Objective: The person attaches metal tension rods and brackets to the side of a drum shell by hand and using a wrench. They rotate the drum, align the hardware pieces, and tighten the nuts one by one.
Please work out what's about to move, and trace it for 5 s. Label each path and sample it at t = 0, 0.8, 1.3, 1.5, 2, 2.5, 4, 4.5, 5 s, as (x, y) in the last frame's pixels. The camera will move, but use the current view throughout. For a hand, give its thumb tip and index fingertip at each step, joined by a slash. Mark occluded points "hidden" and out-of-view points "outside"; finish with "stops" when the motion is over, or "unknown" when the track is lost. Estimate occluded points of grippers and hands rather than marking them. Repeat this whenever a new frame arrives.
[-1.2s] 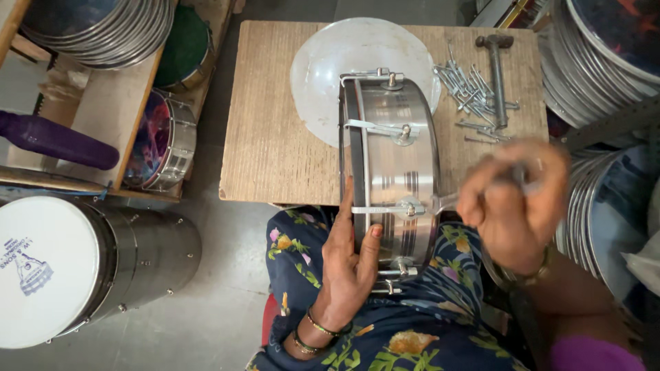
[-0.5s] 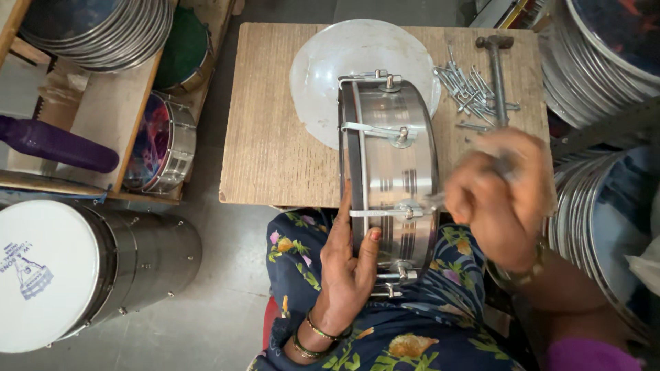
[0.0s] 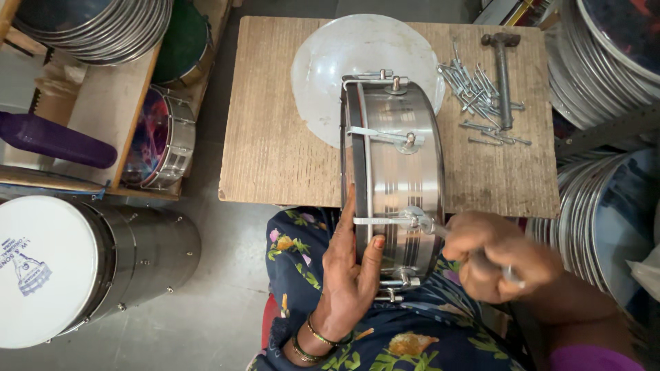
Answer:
steel snare drum: (394, 185) (391, 186) (399, 202) (404, 202) (390, 216) (387, 218) (390, 227) (392, 220) (392, 221)
small steel wrench: (469, 248) (455, 183) (459, 188) (468, 191) (529, 230) (459, 232) (425, 152) (465, 210) (482, 201)
left hand: (379, 236)/(353, 192) (377, 234)/(349, 191) (384, 174)/(338, 118) (390, 175)/(357, 122) (362, 228)/(328, 177) (363, 236)/(331, 194) (370, 246)/(334, 197) (373, 240)/(336, 195) (374, 240)/(335, 196)
right hand: (473, 248)/(500, 240) (464, 165)/(452, 145) (469, 163)/(454, 144) (477, 170)/(463, 149) (564, 235)/(554, 201) (453, 232)/(473, 217) (425, 118)/(409, 108) (466, 199)/(476, 174) (489, 184)/(497, 167)

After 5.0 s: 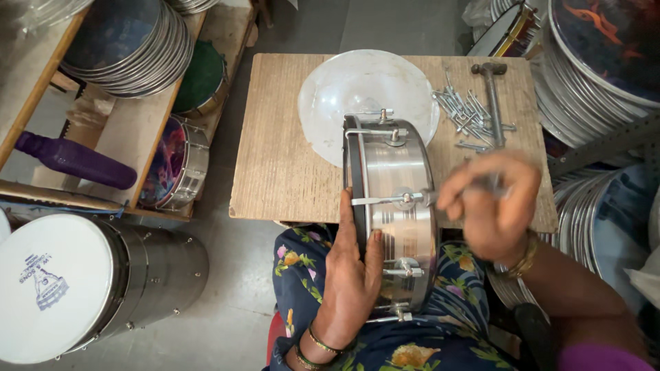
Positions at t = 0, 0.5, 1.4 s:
small steel wrench: (466, 190) (444, 149) (437, 231)
right hand: (472, 177)/(475, 159) (454, 113)/(443, 97) (436, 255)/(455, 250)

